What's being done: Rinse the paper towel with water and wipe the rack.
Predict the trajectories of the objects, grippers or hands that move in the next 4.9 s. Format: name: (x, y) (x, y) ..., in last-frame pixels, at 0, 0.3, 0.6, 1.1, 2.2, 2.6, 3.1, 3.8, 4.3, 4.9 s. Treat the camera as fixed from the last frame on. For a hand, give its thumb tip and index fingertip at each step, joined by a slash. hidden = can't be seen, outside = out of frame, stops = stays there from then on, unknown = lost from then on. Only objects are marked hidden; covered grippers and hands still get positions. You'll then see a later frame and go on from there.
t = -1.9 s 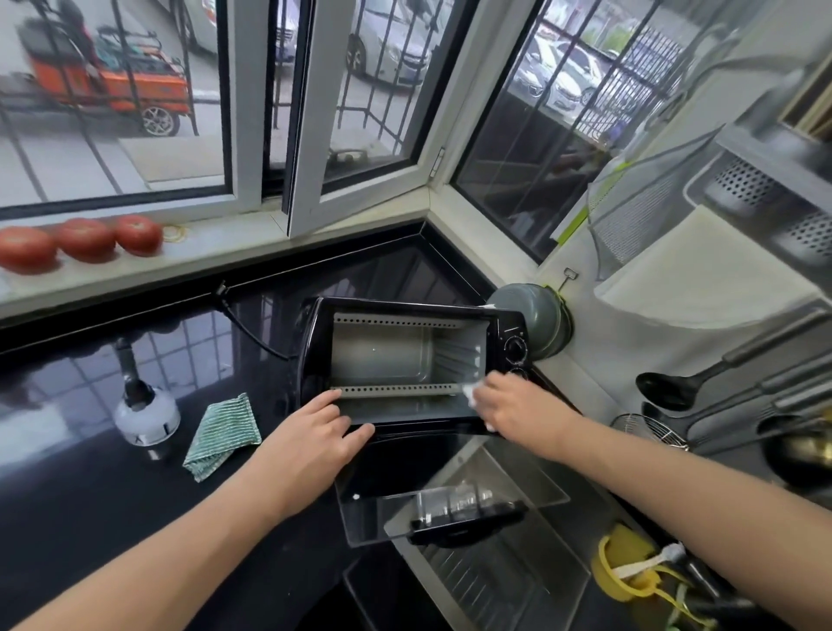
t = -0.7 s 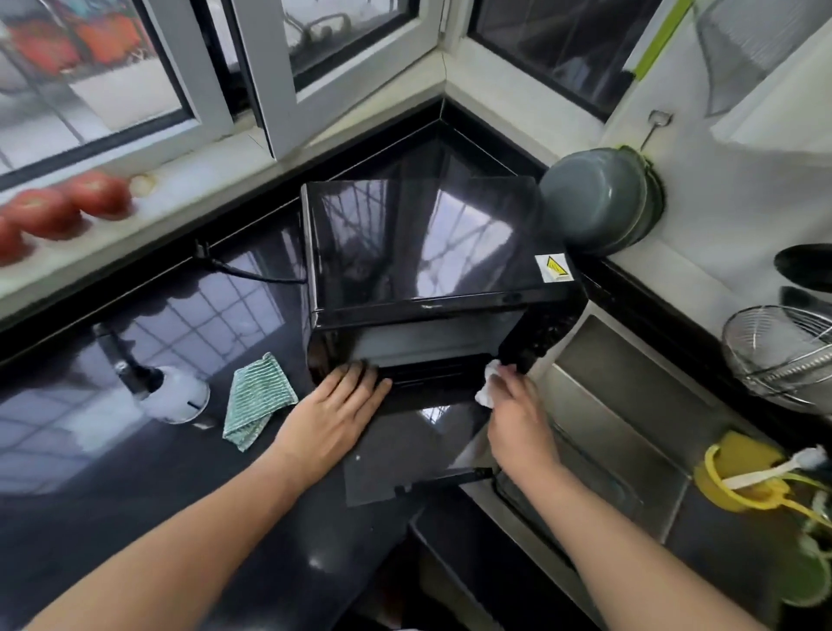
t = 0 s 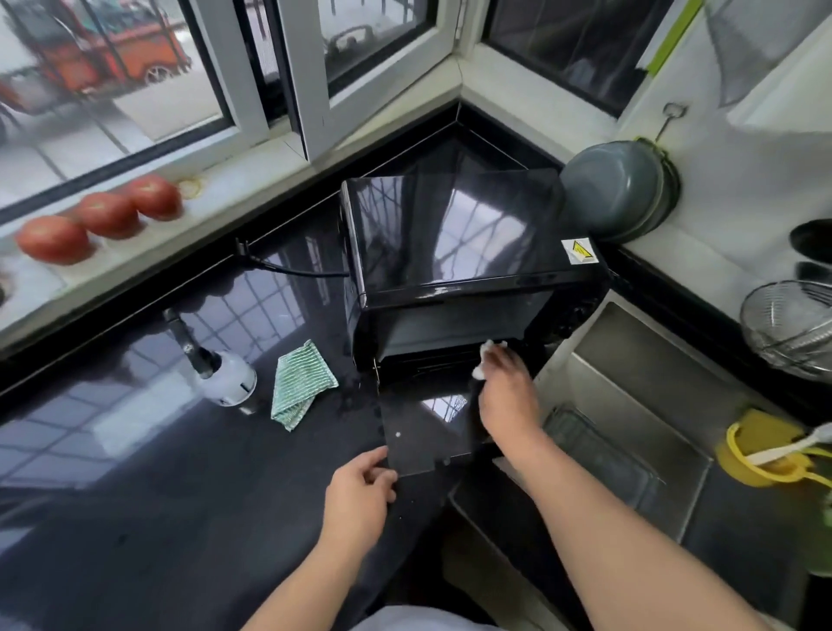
white paper towel: (484, 360) (396, 444) (554, 435) (618, 485) (762, 545) (801, 578) outside (748, 446) (729, 427) (726, 439)
wire oven rack: (598, 462) (598, 462) (598, 462) (598, 462) (601, 477) (625, 470) (720, 450) (715, 425) (676, 430) (678, 419)
left hand: (384, 474)/(387, 449) (382, 473)/(395, 462) (386, 466)/(386, 451) (360, 444)/(362, 434) (550, 454)/(534, 445) (572, 436)/(565, 439) (651, 414)/(660, 424) (675, 426)/(679, 419) (634, 429)/(636, 416) (614, 430)/(625, 413)
right hand: (497, 390)/(490, 351) (410, 474)/(394, 434) (582, 484)/(558, 426) (629, 500)/(607, 473) (775, 559)/(763, 530) (811, 599)/(806, 563) outside (769, 441)/(737, 429) (747, 411)/(726, 404) (727, 410)/(715, 412)

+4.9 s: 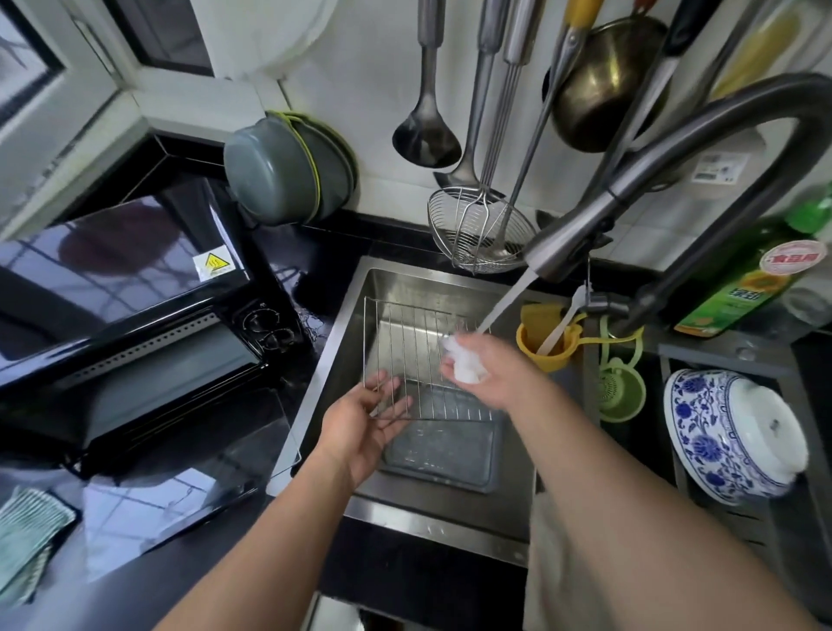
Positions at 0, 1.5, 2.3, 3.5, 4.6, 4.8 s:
white paper towel: (464, 360) (403, 390) hidden hidden (616, 445) (577, 435)
wire oven rack: (426, 362) (456, 386) (405, 397) (364, 411) (420, 464) (412, 470)
left hand: (379, 403)/(388, 379) (393, 428)/(410, 403) (372, 401)/(382, 383) (335, 442)/(348, 410) (365, 511)/(361, 520) (352, 514)/(349, 523)
right hand: (451, 335)/(450, 339) (400, 340)/(390, 365) (568, 311)/(562, 283) (473, 308)/(473, 345) (616, 418)/(622, 431) (612, 407)/(627, 427)

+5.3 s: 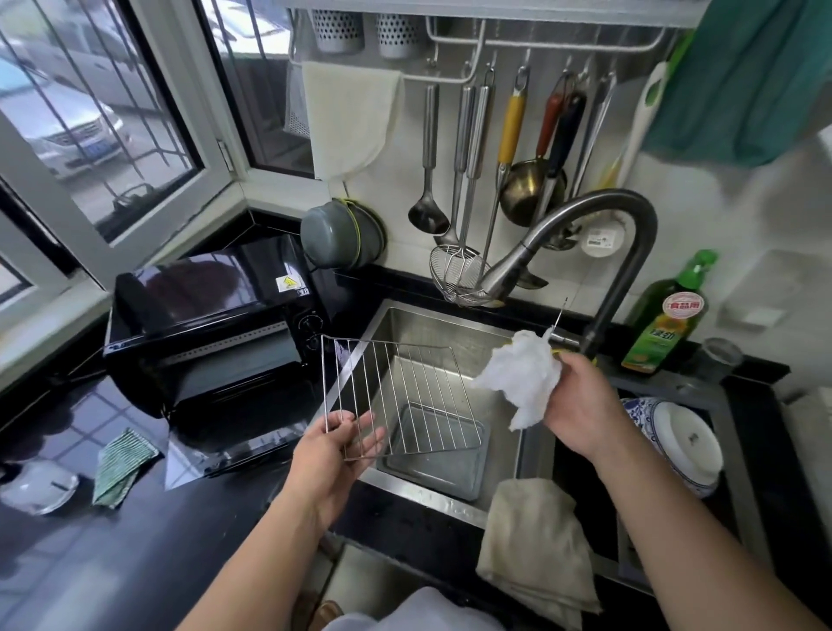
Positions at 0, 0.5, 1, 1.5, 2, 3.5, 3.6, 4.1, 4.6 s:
white paper towel: (523, 375) (513, 399) (564, 405) (550, 350) (523, 339) (479, 403) (464, 412) (524, 419) (436, 326)
wire oven rack: (397, 397) (404, 398) (409, 401) (424, 422) (436, 417) (426, 376) (433, 376) (419, 394) (469, 409)
left hand: (357, 424)/(356, 421) (362, 427)/(361, 424) (354, 432)/(360, 426) (359, 447)/(362, 439) (371, 444)/(374, 437) (379, 416)/(391, 410) (389, 417)/(400, 408) (361, 433)/(377, 425) (392, 414)/(401, 388)
right hand: (551, 352)/(518, 353) (528, 374)/(512, 374) (583, 360)/(590, 375) (557, 302)/(549, 315) (514, 315)/(525, 324) (470, 404)/(462, 397) (441, 410)/(427, 411) (531, 388)/(523, 388) (423, 336)/(408, 313)

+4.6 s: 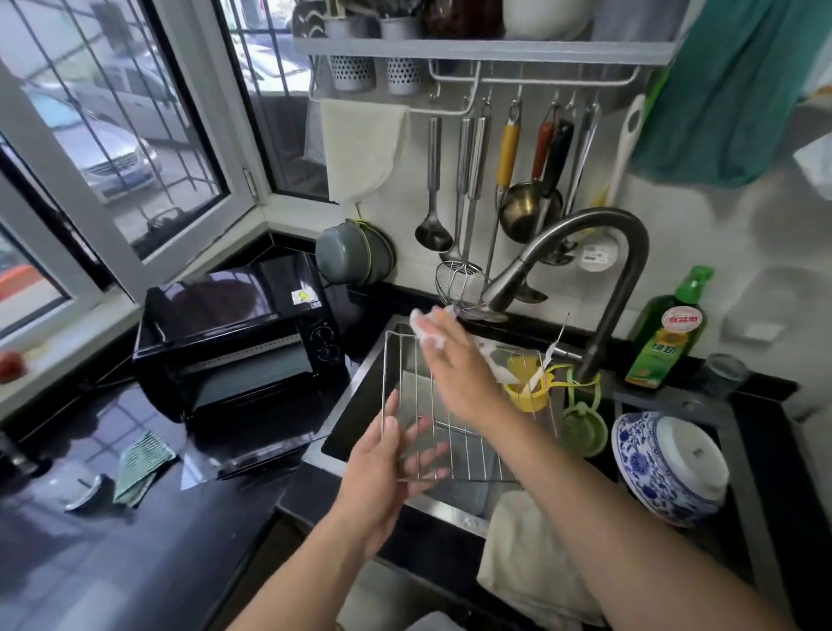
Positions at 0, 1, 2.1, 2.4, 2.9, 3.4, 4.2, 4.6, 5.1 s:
white paper towel: (435, 332) (463, 393) (502, 318) (526, 301) (504, 360) (446, 291) (506, 337) (503, 332) (521, 375)
wire oven rack: (465, 410) (421, 360) (409, 382) (430, 391) (436, 401) (447, 392) (468, 364) (470, 373) (436, 360)
left hand: (393, 412)/(402, 389) (364, 371)/(369, 353) (330, 391)/(347, 376) (349, 393)/(368, 383) (356, 402)/(373, 394) (367, 397)/(384, 388) (407, 374)/(422, 355) (394, 379)/(405, 362) (377, 369)/(380, 357)
right hand: (423, 340)/(410, 320) (393, 399)/(381, 359) (509, 263)/(530, 288) (476, 274)/(491, 277) (474, 307)/(483, 325) (457, 325)/(461, 317) (417, 315)/(450, 279) (464, 322)/(478, 285) (511, 379)/(503, 362)

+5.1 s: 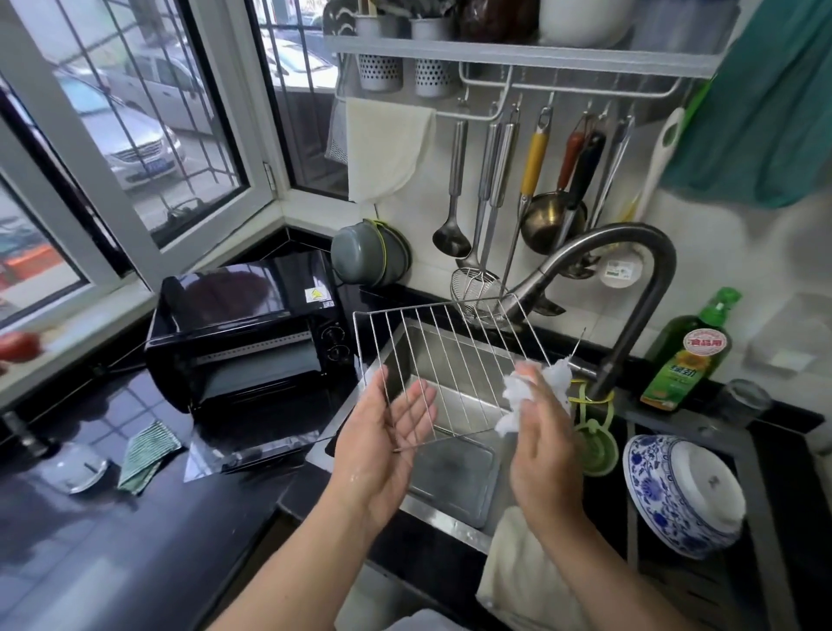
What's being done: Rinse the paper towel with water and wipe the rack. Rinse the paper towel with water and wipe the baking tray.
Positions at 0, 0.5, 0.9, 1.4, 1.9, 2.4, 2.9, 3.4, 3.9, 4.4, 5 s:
white paper towel: (536, 393) (467, 405) (467, 420) (543, 492) (380, 371) (418, 343) (452, 433) (496, 480) (327, 489) (307, 451) (292, 420)
wire oven rack: (449, 371) (481, 331) (482, 351) (431, 366) (469, 366) (452, 425) (412, 482) (301, 397) (249, 418) (239, 389) (237, 368)
left hand: (388, 377)/(391, 363) (432, 388)/(430, 361) (402, 390)/(414, 379) (362, 381)/(379, 383) (369, 362)/(414, 382) (359, 383)/(382, 370) (329, 409)/(349, 410) (202, 432)/(225, 418) (165, 459)/(185, 448) (162, 418)/(179, 406) (166, 385)/(186, 389)
right hand: (526, 396)/(518, 377) (434, 415)/(426, 407) (504, 403)/(463, 396) (566, 437)/(544, 462) (365, 424)/(360, 377) (432, 300)/(430, 326) (464, 414)/(471, 428) (487, 434)/(487, 449) (322, 433)/(316, 440) (306, 399)/(298, 405) (296, 372)/(295, 381)

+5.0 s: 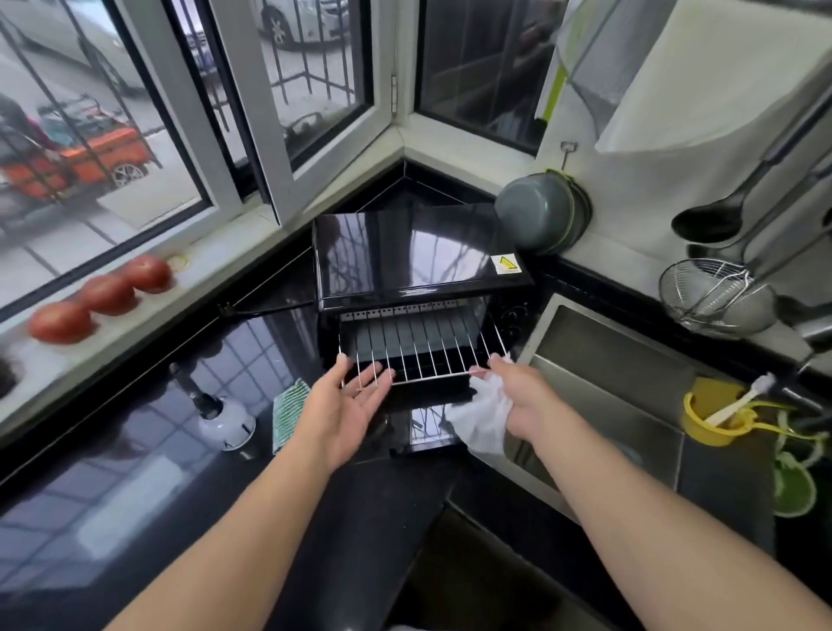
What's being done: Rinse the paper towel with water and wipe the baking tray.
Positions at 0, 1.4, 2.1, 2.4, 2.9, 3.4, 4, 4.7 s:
white paper towel: (480, 416) (805, 515) outside (817, 561) (714, 561) (756, 587) (757, 421) (772, 431)
metal baking tray: (621, 455) (580, 468) (686, 419) (767, 459) (683, 458) (681, 425) (664, 433) (660, 451)
thin metal faucet lever: (806, 366) (806, 366) (806, 366) (806, 366) (806, 366) (806, 366) (782, 364) (799, 365)
left hand: (347, 358)/(358, 361) (546, 454)/(527, 445) (664, 407)/(671, 405) (709, 423)/(719, 438) (637, 427)/(629, 426) (648, 434)/(661, 432) (648, 421)/(661, 430) (615, 436)/(633, 437)
right hand: (486, 361)/(480, 370) outside/(817, 487) outside (811, 500)/(801, 512) (701, 516)/(704, 531) (744, 529)/(733, 544) (768, 384)/(780, 378) (787, 397)/(783, 354)

